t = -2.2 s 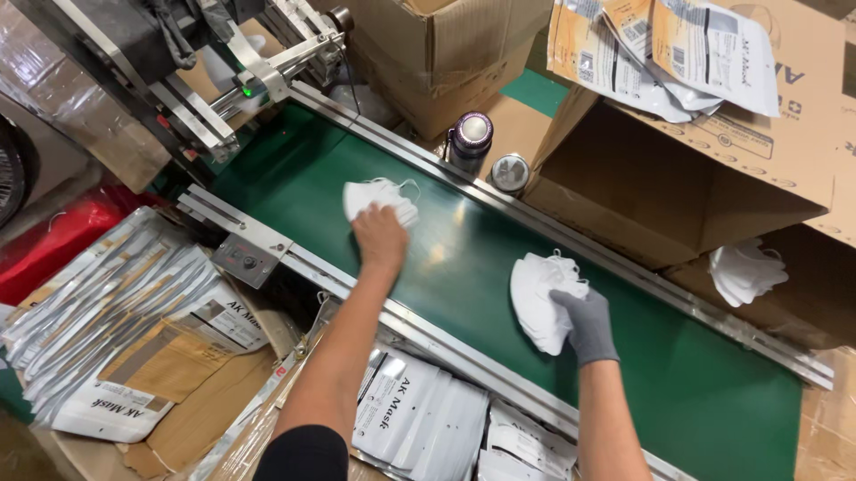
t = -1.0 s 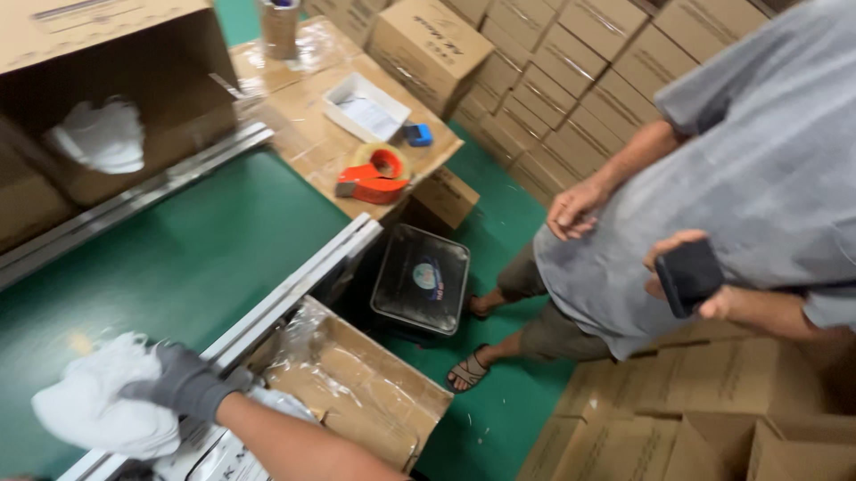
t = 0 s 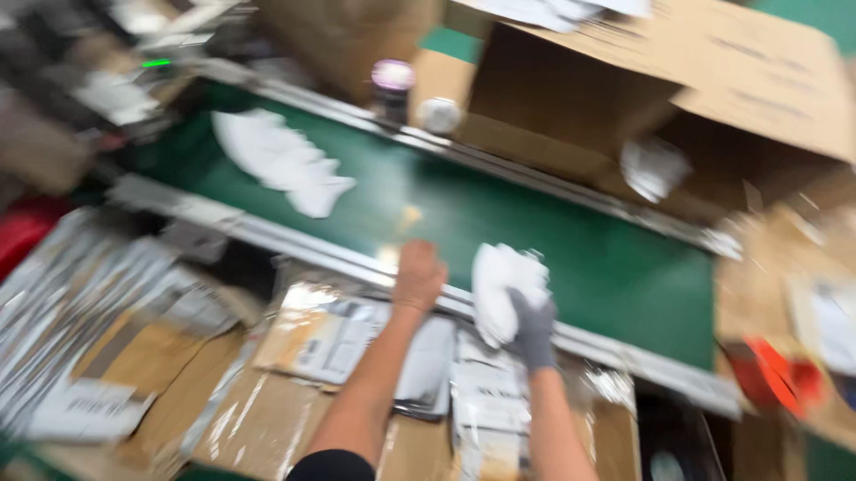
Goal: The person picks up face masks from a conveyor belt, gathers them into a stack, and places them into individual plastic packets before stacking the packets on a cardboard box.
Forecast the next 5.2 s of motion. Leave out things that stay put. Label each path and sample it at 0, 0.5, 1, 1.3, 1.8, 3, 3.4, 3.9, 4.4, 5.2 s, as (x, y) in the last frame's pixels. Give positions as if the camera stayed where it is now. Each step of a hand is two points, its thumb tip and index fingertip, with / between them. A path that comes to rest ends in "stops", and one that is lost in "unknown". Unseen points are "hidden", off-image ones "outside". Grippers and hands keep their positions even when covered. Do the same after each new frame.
stack of white face masks: (507, 290) (519, 285) (483, 212) (506, 234) (420, 228) (467, 274) (462, 292) (400, 336) (411, 344) hidden
AK Mask plastic packet: (321, 337) (321, 337) (321, 337) (321, 337) (321, 337) (321, 337) (325, 341) (306, 372) (326, 403) (418, 416)
left hand: (440, 265)/(433, 251) (433, 237)/(420, 221) (464, 228)/(457, 229) (368, 187)/(363, 185) (415, 248)/(406, 215) (389, 329)/(387, 329) (381, 331)/(380, 327) (375, 345)/(369, 337) (402, 357)/(400, 354) (434, 360)/(454, 338)
right hand: (504, 303)/(518, 284) (525, 285)/(531, 273) (492, 217)/(499, 206) (509, 227)/(516, 214) (436, 235)/(431, 203) (472, 287)/(482, 268) (470, 307)/(472, 288) (412, 354)/(409, 342) (433, 358)/(428, 345) (473, 341)/(453, 307)

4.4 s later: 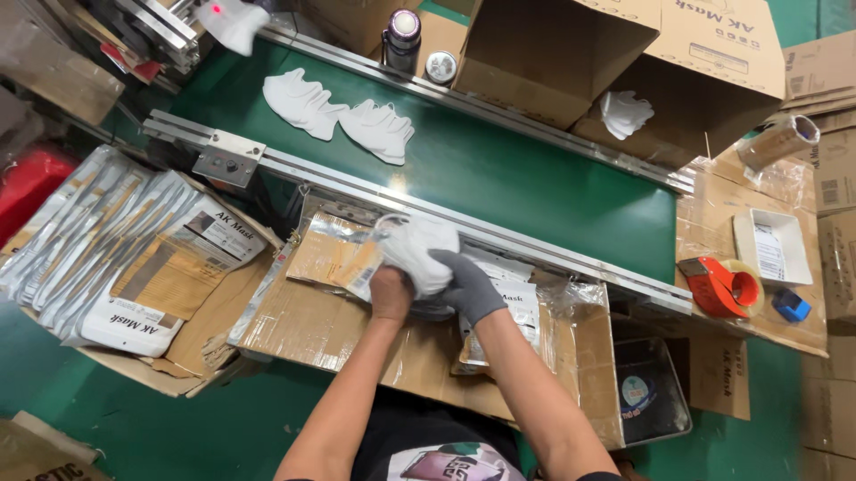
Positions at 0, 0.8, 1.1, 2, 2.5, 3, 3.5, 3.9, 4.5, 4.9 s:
AK Mask plastic packet: (364, 265) (447, 222) (458, 255) (429, 269) (538, 254) (494, 298) (501, 289) stops
stack of white face masks: (377, 131) (377, 131) (377, 131) (377, 131) (377, 131) (377, 131) (377, 131) (377, 131) (377, 131) (499, 177)
left hand: (405, 273)/(403, 270) (444, 240)/(456, 233) (442, 263)/(439, 268) (433, 196)/(427, 199) (482, 263)/(467, 225) (469, 342)/(467, 284) (463, 316)/(460, 259) (453, 302)/(455, 272) (433, 241)/(435, 230) (430, 180)/(420, 156)
right hand: (436, 257)/(430, 252) (470, 235)/(452, 215) (463, 254)/(465, 233) (450, 268)/(449, 269) (535, 258)/(545, 249) (498, 298)/(494, 293) (655, 395)/(663, 396) (694, 434)/(661, 418) (523, 206)/(534, 222) (490, 182)/(492, 181)

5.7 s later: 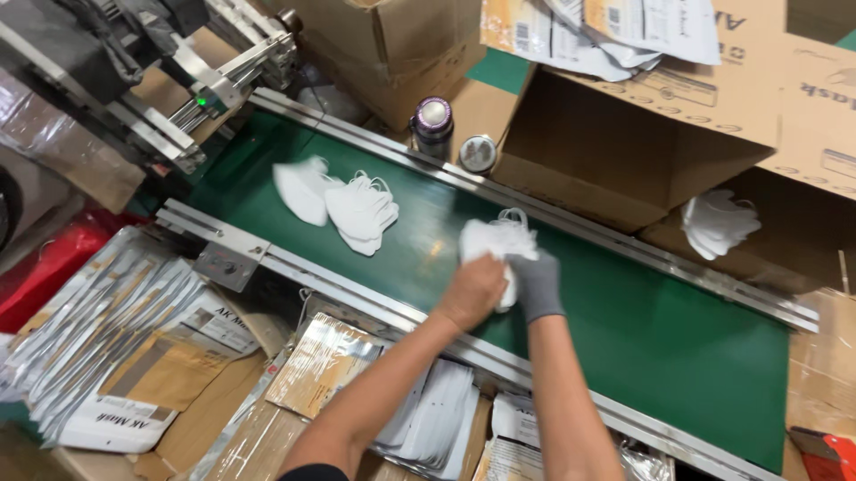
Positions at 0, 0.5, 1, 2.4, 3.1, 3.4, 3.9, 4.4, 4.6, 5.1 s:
stack of white face masks: (496, 254) (432, 237) (389, 257) (477, 287) (495, 315) (477, 350) (448, 354) hidden hidden hidden
AK Mask plastic packet: (334, 374) (334, 374) (334, 374) (334, 374) (334, 374) (340, 393) (335, 455) (429, 463) (460, 454) outside
left hand: (494, 283)/(488, 274) (445, 258)/(440, 246) (398, 269)/(391, 255) (471, 309)/(450, 275) (402, 390)/(399, 386) (403, 380)/(403, 373) (409, 392)/(408, 389) (466, 447)/(462, 414) (473, 473)/(476, 451) (451, 416)/(452, 410)
right hand: (508, 258)/(513, 251) (470, 247)/(470, 226) (486, 270)/(497, 251) (479, 322)/(495, 295) (493, 337)/(509, 318) (477, 369)/(480, 350) (451, 388)/(468, 373) (462, 421)/(470, 384) (492, 409)/(507, 378) (477, 467)/(501, 453)

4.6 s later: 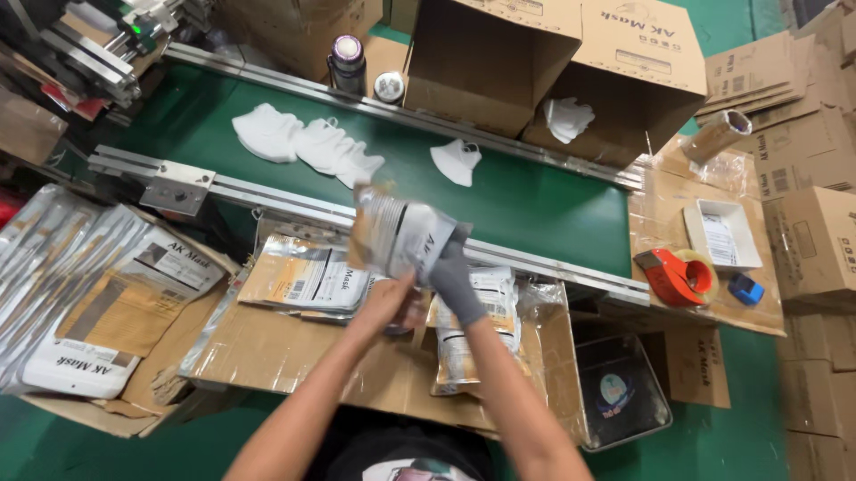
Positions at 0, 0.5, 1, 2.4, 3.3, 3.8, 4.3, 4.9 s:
AK Mask plastic packet: (401, 237) (394, 286) (363, 274) (457, 259) (457, 259) (457, 259) hidden hidden
stack of white face masks: (455, 160) (455, 160) (455, 160) (478, 156) (432, 157) (424, 162) (391, 148) (448, 185)
left hand: (415, 282)/(415, 276) (393, 241)/(393, 242) (352, 214)/(350, 218) (447, 275)/(449, 270) (371, 174)/(355, 169) (340, 158)/(321, 143) (374, 174)/(358, 166) (364, 174)/(356, 169)
right hand: (422, 246)/(429, 228) (415, 262)/(430, 252) (402, 303)/(399, 294) (486, 177)/(487, 175) (439, 179)/(441, 175) (431, 181)/(433, 173) (399, 174)/(398, 162) (459, 209)/(470, 197)

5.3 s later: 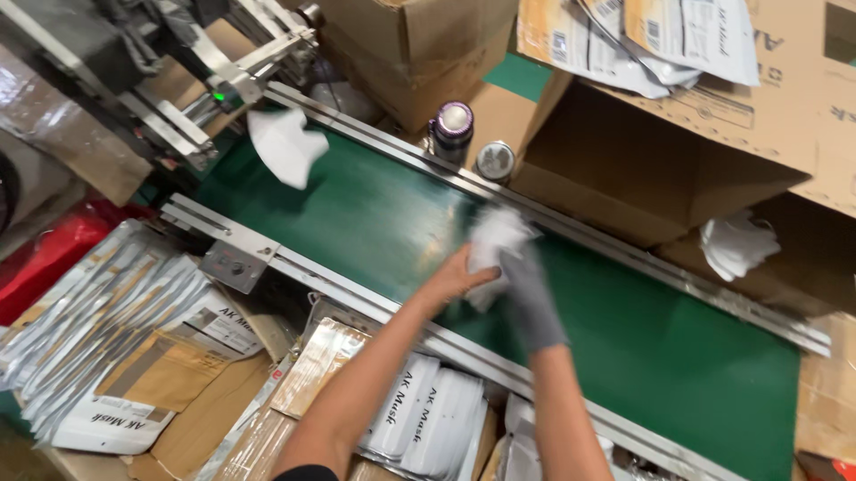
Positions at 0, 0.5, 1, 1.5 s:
stack of white face masks: (496, 251) (439, 273) (447, 299) (436, 304)
left hand: (476, 260)/(461, 235) (444, 291)/(437, 268) (445, 323)/(441, 253) (440, 329)/(431, 294)
right hand: (511, 255)/(518, 237) (458, 299)/(469, 264) (469, 327)/(484, 275) (443, 318)/(460, 273)

